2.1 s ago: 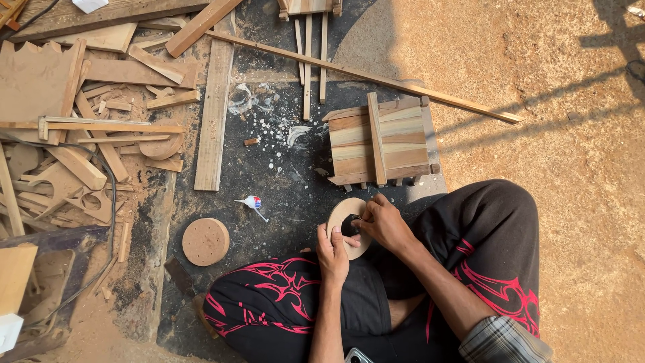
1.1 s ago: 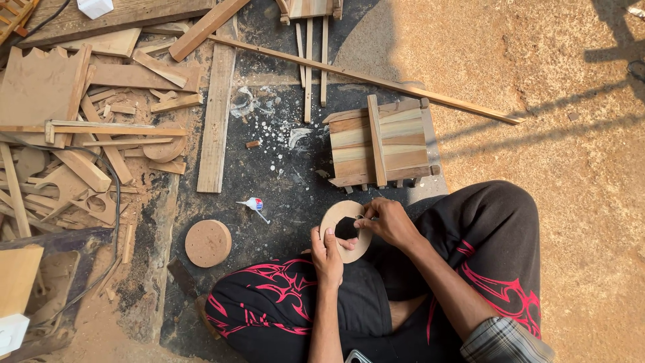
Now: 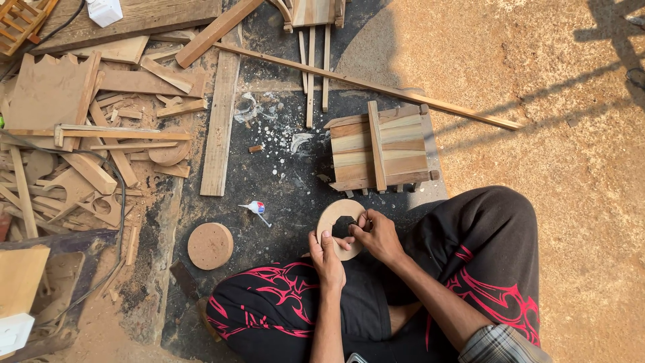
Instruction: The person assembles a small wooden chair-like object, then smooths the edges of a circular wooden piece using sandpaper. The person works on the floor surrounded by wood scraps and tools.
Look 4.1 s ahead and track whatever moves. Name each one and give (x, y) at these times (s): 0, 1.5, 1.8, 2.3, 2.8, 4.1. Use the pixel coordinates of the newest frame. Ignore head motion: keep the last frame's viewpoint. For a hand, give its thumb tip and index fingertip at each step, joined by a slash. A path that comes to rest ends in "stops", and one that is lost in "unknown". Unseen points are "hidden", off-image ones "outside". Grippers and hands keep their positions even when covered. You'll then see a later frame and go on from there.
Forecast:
right hand: (350, 227)/(364, 229) (349, 223)/(363, 226) (350, 224)/(362, 226) (351, 222)/(363, 226) (351, 221)/(364, 222) (351, 220)/(362, 214)

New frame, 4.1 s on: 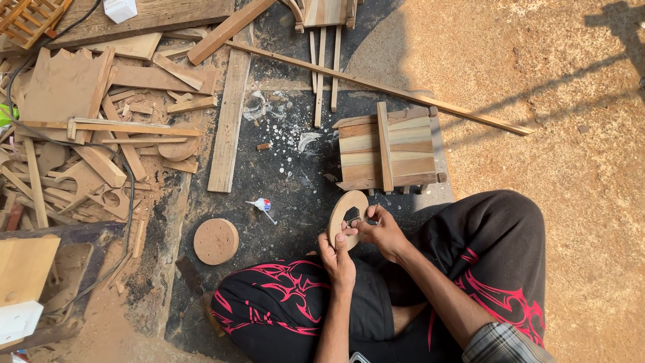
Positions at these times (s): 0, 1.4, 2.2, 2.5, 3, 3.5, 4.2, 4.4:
small piece of sandpaper: (356, 222) (359, 227) (358, 221) (357, 219) (361, 216) (368, 217) (369, 213) (359, 221)
right hand: (356, 220)/(367, 215) (355, 226)/(366, 219) (357, 221)/(372, 214) (359, 220)/(372, 215) (359, 215)/(378, 211) (361, 216)/(380, 212) (370, 217)/(373, 210) (361, 222)/(363, 221)

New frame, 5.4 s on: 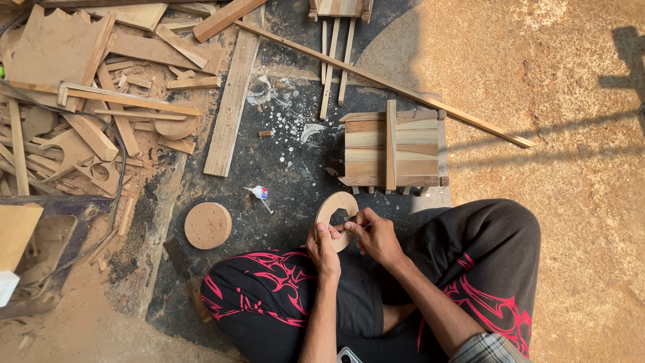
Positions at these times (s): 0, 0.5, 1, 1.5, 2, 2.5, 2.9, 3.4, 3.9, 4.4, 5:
wooden ring: (338, 220) (338, 223) (338, 225) (339, 227) (327, 229) (331, 228) (329, 221) (324, 223) (327, 227) (328, 226) (322, 228)
small piece of sandpaper: (348, 224) (344, 228) (339, 231) (338, 235) (330, 245) (336, 231) (334, 232) (327, 242) (329, 242) (329, 237) (349, 229)
left hand: (318, 223)/(333, 231) (321, 223)/(330, 232) (325, 226)/(326, 235) (323, 227)/(326, 234) (298, 230)/(316, 234) (307, 235)/(321, 231) (310, 235)/(321, 222) (306, 240)/(320, 225) (305, 242)/(320, 224) (305, 237)/(321, 226) (289, 237)/(309, 212)
right hand: (347, 224)/(357, 228) (357, 244)/(343, 227) (352, 249)/(339, 228) (353, 254)/(335, 234) (337, 252)/(328, 240) (347, 248)/(334, 230) (344, 248)/(336, 230) (333, 251)/(327, 243) (337, 252)/(327, 241) (344, 252)/(333, 238) (360, 233)/(350, 228)

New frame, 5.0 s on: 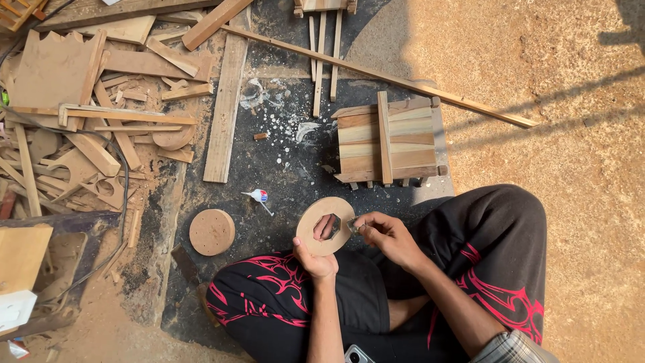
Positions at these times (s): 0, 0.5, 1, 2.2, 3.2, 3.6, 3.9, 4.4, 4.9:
wooden ring: (326, 226) (333, 223) (347, 224) (357, 221) (359, 220) (361, 217) (358, 222) stops
small piece of sandpaper: (353, 226) (343, 223) (346, 230) (352, 239) (355, 224) (360, 216) (352, 227) (363, 228) (351, 237)
left hand: (292, 238)/(312, 211) (301, 230)/(322, 220) (320, 230)/(335, 225) (331, 222)/(342, 215) (337, 220)/(342, 213) (340, 218)/(343, 211) (333, 217)/(342, 212) (318, 223)/(337, 210) (335, 227)/(342, 220)
right hand: (364, 229)/(354, 225) (359, 245)/(342, 226) (366, 242)/(346, 228) (356, 244)/(350, 234) (357, 226)/(355, 228) (361, 219)/(353, 223) (358, 241)/(352, 231) (368, 226)/(360, 223) (353, 243)/(354, 245)

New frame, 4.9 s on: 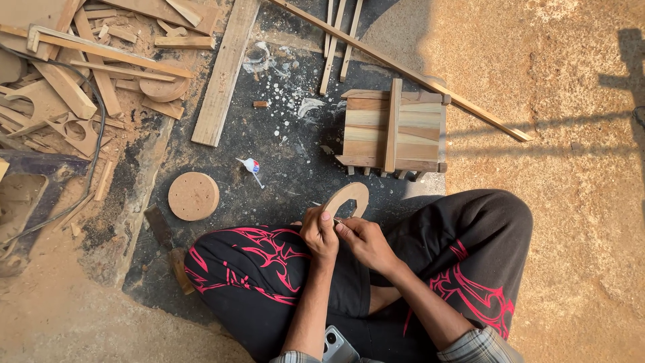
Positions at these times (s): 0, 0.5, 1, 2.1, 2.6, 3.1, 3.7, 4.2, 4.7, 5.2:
wooden ring: (345, 209) (347, 210) (352, 207) (358, 204) (350, 204) (345, 201) (351, 202) (341, 199) (342, 198) (333, 206)
small piece of sandpaper: (338, 223) (337, 224) (339, 220) (349, 212) (343, 212) (353, 201) (344, 216) (362, 207) (362, 197) (351, 205)
left hand: (325, 211)/(331, 205) (322, 212)/(328, 207) (323, 203)/(335, 199) (338, 200)/(342, 201) (331, 204)/(338, 201) (327, 202)/(334, 199) (334, 201)/(336, 198) (322, 198)/(329, 196) (312, 203)/(331, 188) (301, 210)/(341, 184)
right hand: (339, 229)/(338, 231) (337, 225)/(335, 239) (339, 226)/(336, 230) (349, 215)/(344, 218) (344, 227)/(340, 213) (363, 214)/(353, 196) (354, 221)/(345, 214) (369, 214)/(365, 203) (364, 199)/(360, 198) (352, 205)/(348, 211)

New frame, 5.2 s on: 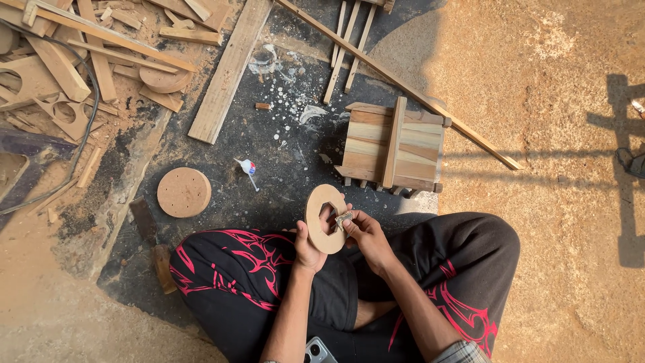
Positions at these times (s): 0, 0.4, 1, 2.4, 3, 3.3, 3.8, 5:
wooden ring: (326, 219) (326, 218) (345, 222) (336, 224) (334, 221) (335, 216) stops
small piece of sandpaper: (344, 219) (351, 216) hidden (347, 224) (343, 217) (347, 212) (344, 215) (357, 206)
left hand: (295, 221)/(335, 197) (304, 219)/(332, 193) (342, 240)/(346, 200) (328, 231)/(339, 195) (326, 227)/(340, 195) (331, 221)/(340, 188) (326, 222)/(341, 192) (307, 208)/(347, 194)
right hand: (344, 219)/(340, 224) (350, 221)/(351, 220) (336, 223)/(345, 232) (342, 228)/(349, 224) (338, 222)/(344, 219) (342, 215)/(351, 219) (340, 217)/(351, 221) (354, 208)/(362, 207)

